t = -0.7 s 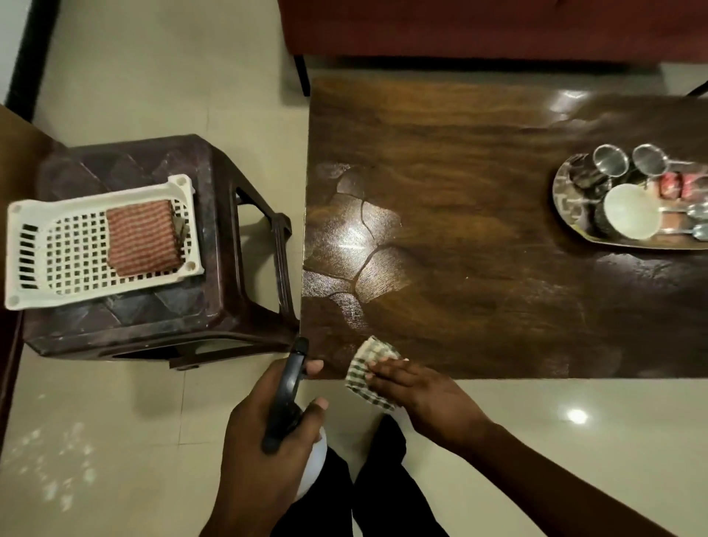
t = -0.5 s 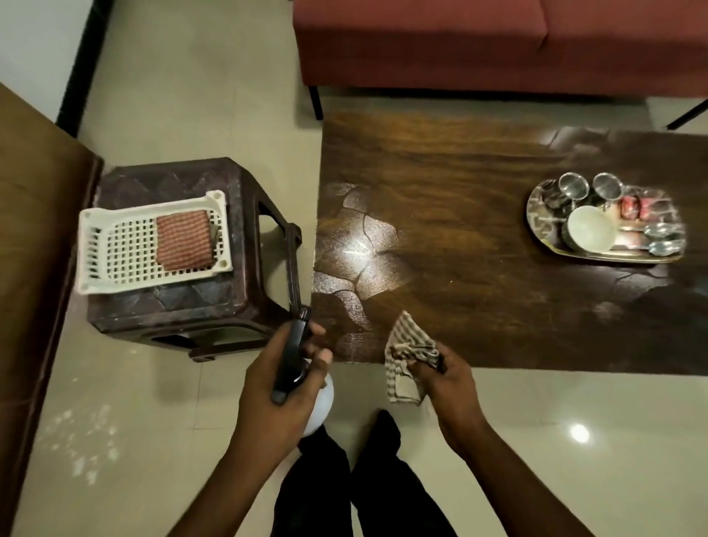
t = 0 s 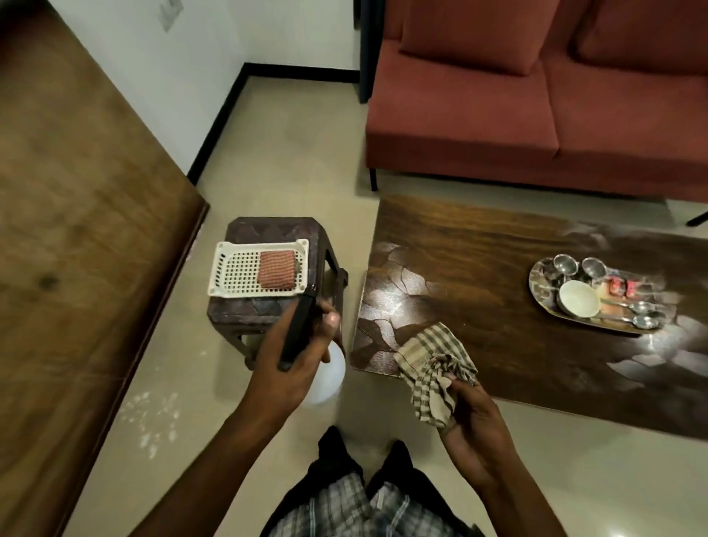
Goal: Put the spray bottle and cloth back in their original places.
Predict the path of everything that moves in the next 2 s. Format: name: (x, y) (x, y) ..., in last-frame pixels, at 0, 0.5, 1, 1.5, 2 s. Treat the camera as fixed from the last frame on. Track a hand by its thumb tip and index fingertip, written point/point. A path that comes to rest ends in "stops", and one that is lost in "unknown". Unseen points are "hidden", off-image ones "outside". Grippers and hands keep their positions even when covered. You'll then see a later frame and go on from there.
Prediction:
white spray bottle with black nozzle: (312, 359) (184, 378) (116, 276) (206, 239) (224, 250)
green and white checkered cloth: (435, 371) (343, 356) (261, 285) (265, 255) (274, 259)
left hand: (333, 322)/(335, 319) (194, 322)/(203, 309) (140, 250)/(136, 237) (220, 229)/(211, 220) (236, 252)/(230, 238)
right hand: (445, 384)/(433, 361) (343, 344)/(341, 333) (263, 273)/(265, 265) (266, 249)/(267, 245) (277, 255)/(286, 250)

